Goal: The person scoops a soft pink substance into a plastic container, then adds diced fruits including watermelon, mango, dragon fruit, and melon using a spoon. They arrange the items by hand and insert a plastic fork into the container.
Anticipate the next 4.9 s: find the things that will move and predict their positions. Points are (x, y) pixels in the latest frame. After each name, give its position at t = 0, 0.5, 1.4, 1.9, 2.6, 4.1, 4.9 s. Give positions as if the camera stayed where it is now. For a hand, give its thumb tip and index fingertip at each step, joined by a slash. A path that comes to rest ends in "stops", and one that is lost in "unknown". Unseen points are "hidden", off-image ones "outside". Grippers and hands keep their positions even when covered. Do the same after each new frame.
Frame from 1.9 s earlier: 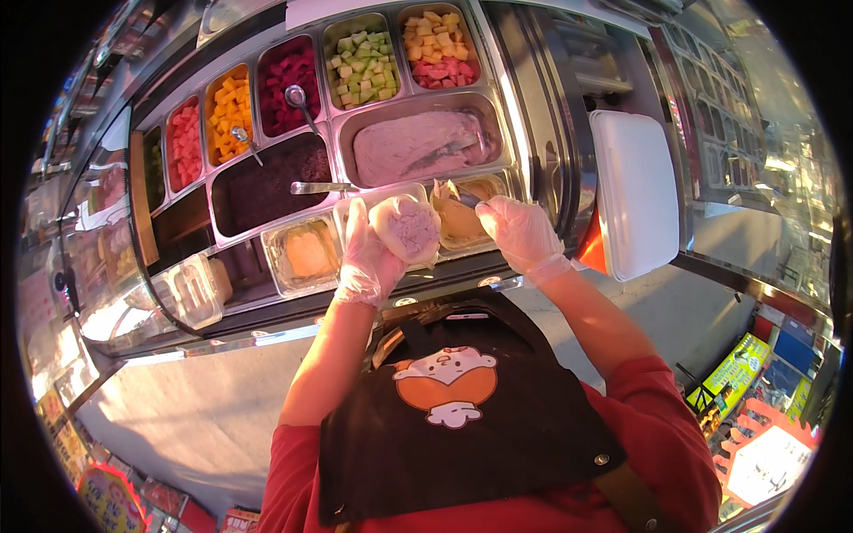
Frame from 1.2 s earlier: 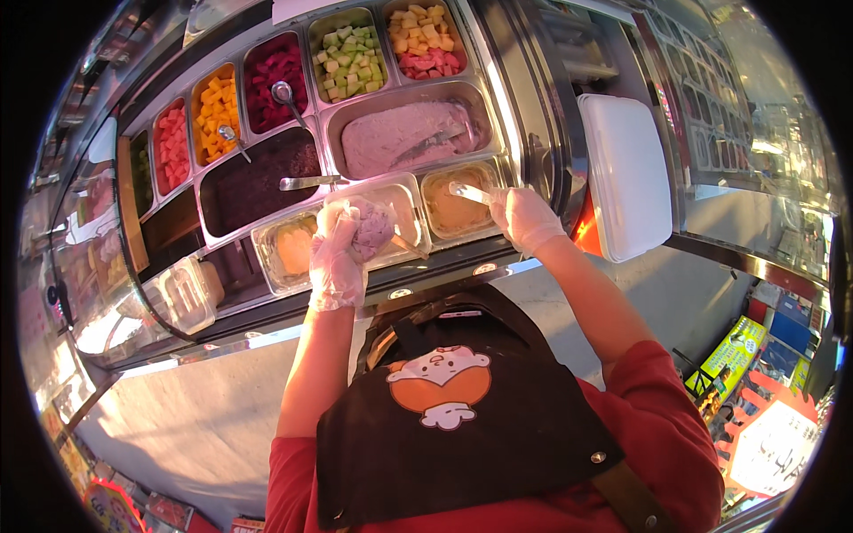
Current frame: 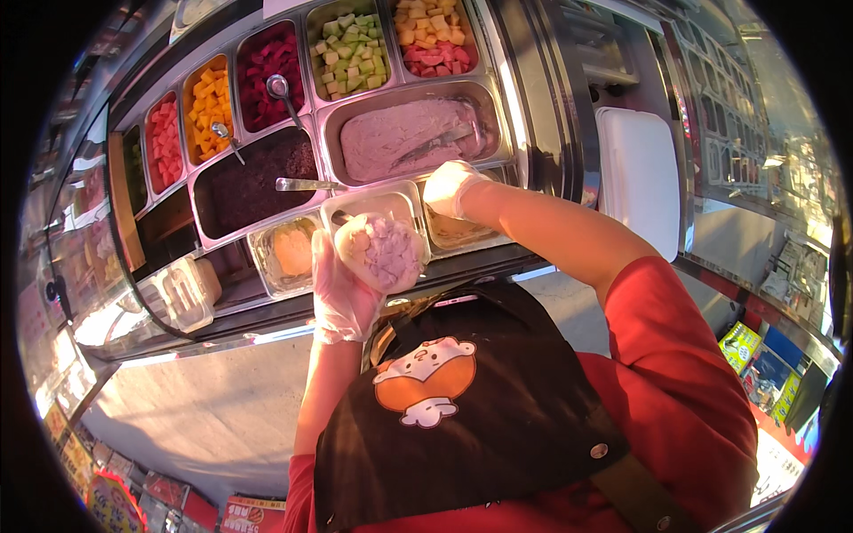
round dough wrapper with purple filling: (380, 251) (381, 249) (395, 216) (429, 215) (362, 265) (381, 239) (366, 237)
metal spatula with brown paste: (452, 205) (445, 210) (470, 207) (456, 221) (458, 213) (469, 218) (455, 239)
left hand: (313, 237)/(360, 215) (311, 239)/(361, 215) (338, 191)/(388, 188) (447, 207)/(451, 197) (348, 256)/(361, 249) (335, 225)/(367, 207) (382, 222)/(376, 218)
right hand: (453, 203)/(449, 200) (468, 210)/(470, 211) (484, 219)/(488, 221) (482, 267)/(476, 223) (480, 221)/(480, 220) (480, 223)/(487, 223) (490, 272)/(482, 258)

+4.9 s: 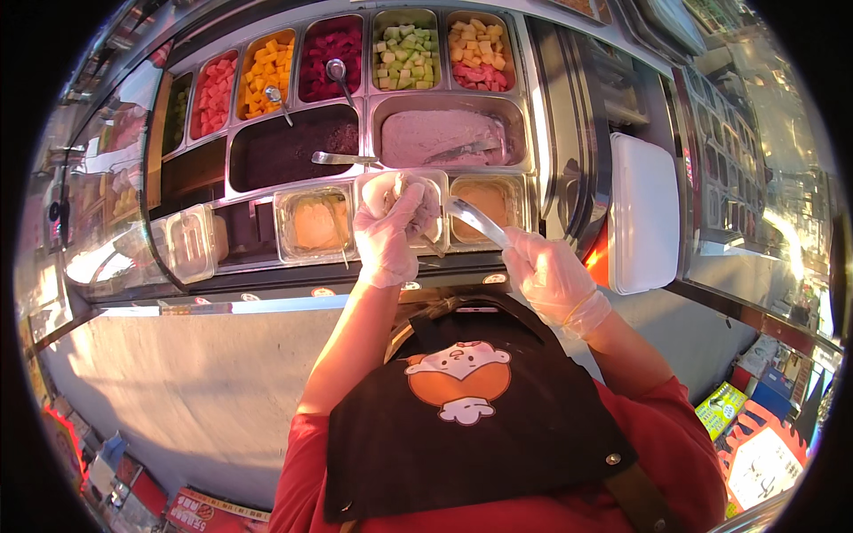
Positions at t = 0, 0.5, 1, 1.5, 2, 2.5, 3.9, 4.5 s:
round dough wrapper with purple filling: (401, 201) (294, 288) (236, 264) (255, 202) (259, 201) (258, 199) (268, 209) (267, 207)
metal spatula with brown paste: (480, 223) (522, 226) stops
metal spatula with yellow paste: (341, 239) (341, 239) (337, 208) (338, 214) (327, 210) (322, 211) (296, 202) (305, 192)
left hand: (419, 190)/(414, 185) (274, 271)/(289, 267) (217, 260)/(233, 247) (235, 208)/(246, 200) (234, 209)/(252, 200) (238, 204)/(251, 196) (236, 208)/(269, 187) (278, 200)/(277, 198)
right hand: (510, 253)/(504, 240) (436, 204)/(448, 206) (355, 223)/(361, 223) (379, 228)/(387, 229) (339, 209)/(339, 208) (336, 212)/(341, 211) (317, 228)/(319, 203) (334, 226)/(331, 200)

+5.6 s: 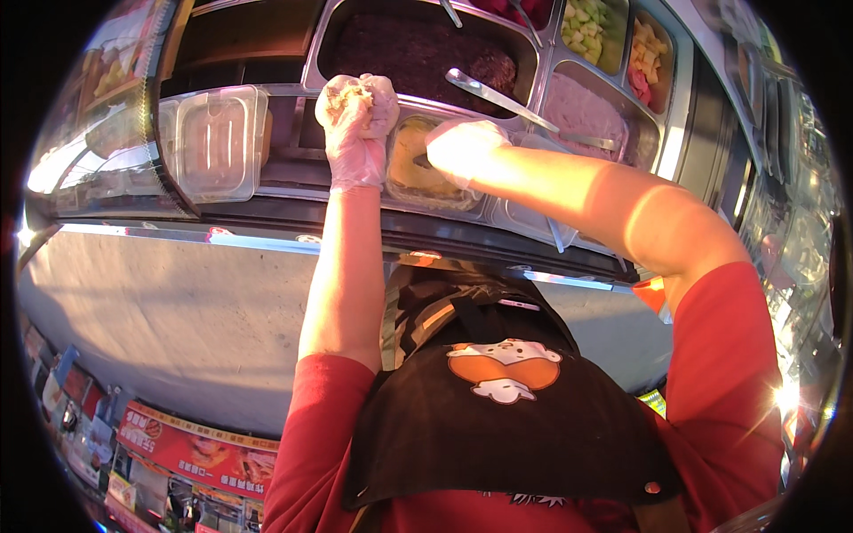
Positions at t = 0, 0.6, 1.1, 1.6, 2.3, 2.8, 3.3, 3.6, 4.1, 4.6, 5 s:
round dough wrapper with purple filling: (359, 105) (358, 103) (358, 104) (357, 105) (442, 128) (432, 139) (369, 142) (364, 126) stops
metal spatula with yellow paste: (426, 160) (412, 161) (414, 166) (428, 172) (473, 120) (487, 154) (484, 128) (457, 155) (446, 155) (431, 157) (439, 180)
left hand: (367, 97)/(357, 96) (369, 96)/(360, 97) (370, 95)/(359, 99) (366, 95)/(355, 97) (421, 119)/(426, 92) (445, 142)/(414, 100) (381, 140)/(367, 119) (362, 131)/(355, 107) (359, 122)/(345, 100) (366, 123)/(351, 95) (371, 119)/(359, 108)
right hand: (459, 165)/(458, 158) (447, 170)/(444, 168) (441, 168)/(440, 165) (439, 173)/(450, 175) (488, 171)/(489, 156) (495, 209)/(495, 173) (502, 174)/(501, 161) (488, 162)/(489, 158) (477, 152)/(476, 146) (473, 150)/(472, 147) (478, 165)/(475, 162)

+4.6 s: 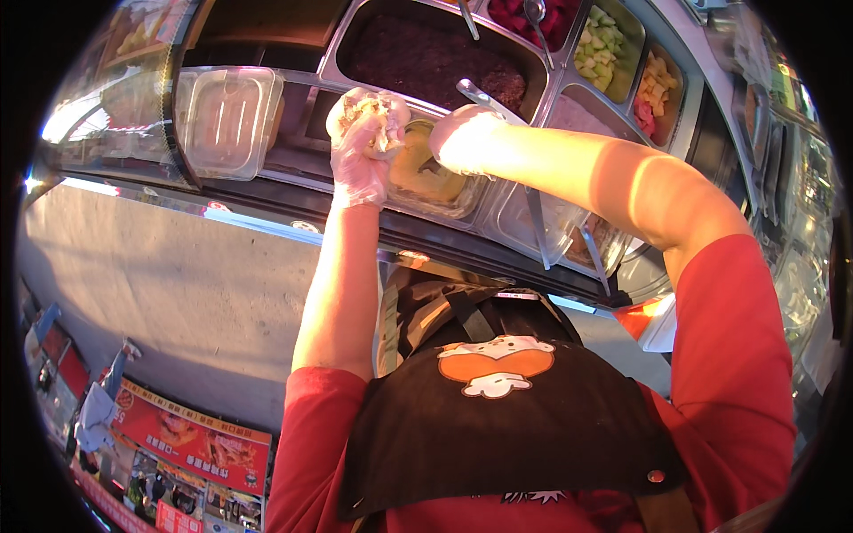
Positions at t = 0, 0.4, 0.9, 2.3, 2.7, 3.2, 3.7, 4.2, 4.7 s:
round dough wrapper with purple filling: (369, 121) (369, 123) (368, 124) (367, 148) (441, 163) (429, 164) (419, 172) (373, 129) (378, 129)
metal spatula with yellow paste: (432, 163) (437, 186) (435, 174) (483, 159) (478, 146) (504, 181) (540, 165) (451, 174) (441, 181)
left hand: (375, 121)/(364, 92) (380, 118)/(370, 106) (381, 119)/(372, 110) (331, 149)/(357, 113) (436, 159)/(430, 117) (447, 167)/(433, 125) (368, 148)/(412, 123) (327, 106)/(358, 98) (330, 111)/(369, 98)
right hand: (473, 161)/(473, 158) (477, 176)/(474, 172) (471, 174)/(472, 167) (488, 184)/(500, 177) (498, 210)/(510, 169) (510, 224)/(513, 197) (537, 218)/(531, 203) (491, 180)/(492, 176) (491, 220)/(490, 210)

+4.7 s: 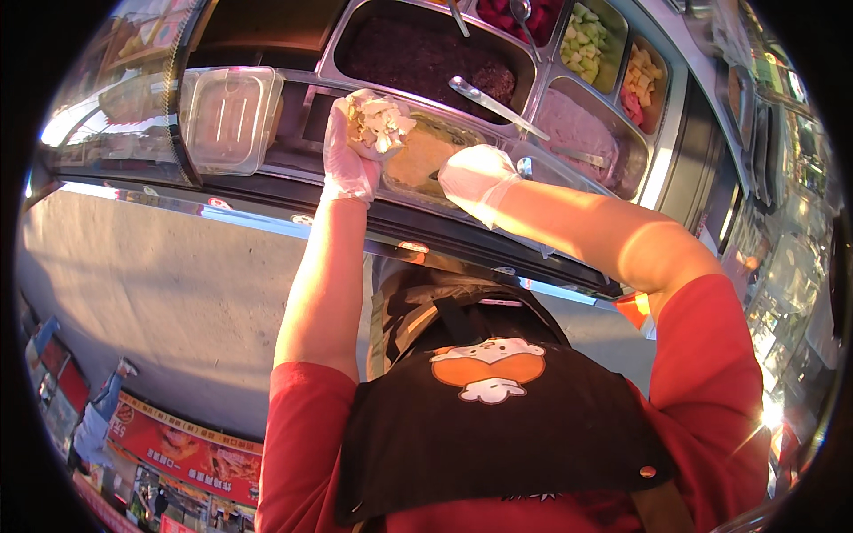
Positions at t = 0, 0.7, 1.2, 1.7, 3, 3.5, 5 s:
round dough wrapper with purple filling: (375, 124) (377, 125) (375, 123) (390, 123) (380, 135) (353, 150) (349, 159)
metal spatula with yellow paste: (437, 175) (429, 176) (453, 165) (471, 127) (447, 162) (477, 162) (441, 160)
left hand: (329, 107)/(365, 95) (331, 107)/(365, 94) (325, 104)/(366, 93) (292, 130)/(376, 88) (399, 165)/(373, 84) (377, 172)/(345, 102) (336, 167)/(333, 115)
right hand: (488, 210)/(486, 201) (461, 176)/(463, 171) (473, 163)/(470, 157) (499, 168)/(490, 148) (458, 220)/(458, 171) (512, 182)/(513, 176) (463, 164)/(465, 154)

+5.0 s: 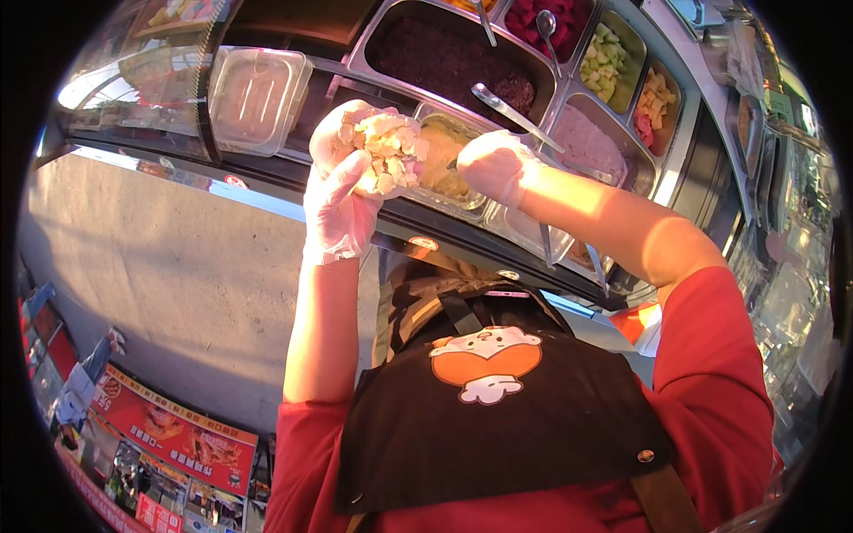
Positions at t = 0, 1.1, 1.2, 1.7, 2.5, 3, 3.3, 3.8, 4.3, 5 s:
round dough wrapper with purple filling: (375, 149) (384, 138) (388, 135) (367, 145) (416, 125) (540, 156) (641, 155) (610, 130) (591, 129) (601, 148)
metal spatula with yellow paste: (456, 163) (449, 166) (453, 165) (471, 161) (516, 189) (541, 172) (555, 162) (579, 146) stops
orange melon cube: hidden hidden hidden hidden hidden hidden hidden (653, 113) (625, 131) (593, 148)
left hand: (363, 155)/(362, 106) (359, 137)/(371, 93) (363, 134)/(374, 91) (300, 129)/(358, 103) (440, 149)/(403, 85) (551, 160)/(529, 110) (653, 169)/(638, 135) (590, 81)/(608, 99) (597, 120)/(582, 101) (612, 156)/(587, 116)
right hand: (478, 168)/(480, 159) (475, 155)/(476, 156) (479, 157)/(481, 156) (482, 164)/(503, 159) (520, 242)/(521, 238) (500, 194)/(503, 199) (651, 126)/(646, 126) (657, 112)/(655, 104) (633, 154)/(630, 131) (635, 126)/(636, 118)

